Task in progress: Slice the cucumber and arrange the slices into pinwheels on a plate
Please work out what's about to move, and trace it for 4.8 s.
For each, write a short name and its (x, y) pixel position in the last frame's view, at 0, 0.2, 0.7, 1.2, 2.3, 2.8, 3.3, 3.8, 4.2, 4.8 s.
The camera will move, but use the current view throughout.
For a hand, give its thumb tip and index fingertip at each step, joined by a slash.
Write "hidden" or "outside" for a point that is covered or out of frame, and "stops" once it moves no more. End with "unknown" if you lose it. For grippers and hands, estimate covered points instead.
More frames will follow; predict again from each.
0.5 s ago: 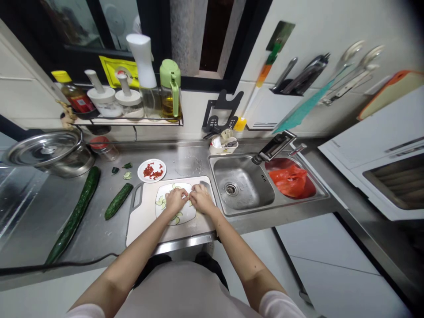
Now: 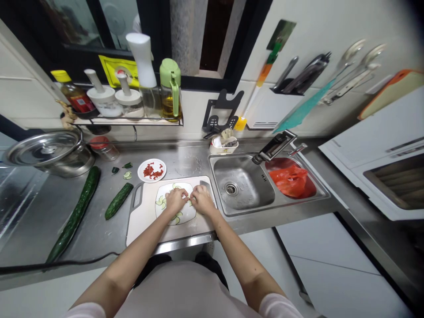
small red chili piece: hidden hidden hidden hidden hidden hidden (166, 191) (170, 206) (173, 208) (176, 215)
left hand: (188, 197)/(187, 196) (188, 196)/(187, 196) (186, 195)/(185, 195) (172, 188)/(172, 188) (143, 174)/(145, 174) (149, 173)/(151, 172) (167, 194)/(167, 194) (171, 207)/(172, 207) (171, 206)/(171, 203) (170, 212)/(169, 210)
right hand: (192, 198)/(191, 199) (192, 198)/(191, 198) (193, 195)/(193, 196) (187, 202)/(185, 203) (191, 206)/(189, 207) (189, 205)/(187, 206) (176, 192)/(172, 192) (172, 206)/(171, 206) (175, 208)/(175, 209) (178, 213)/(178, 215)

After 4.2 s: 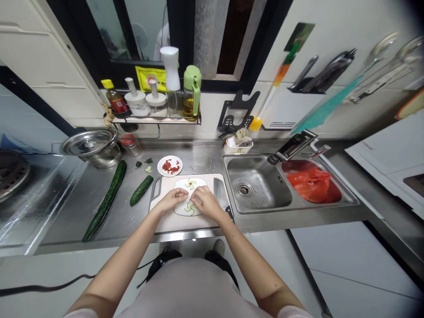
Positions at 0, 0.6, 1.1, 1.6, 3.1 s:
left hand: (188, 197)/(188, 195) (186, 204)/(185, 202) (188, 206)/(186, 203) (189, 206)/(187, 203) (165, 176)/(164, 175)

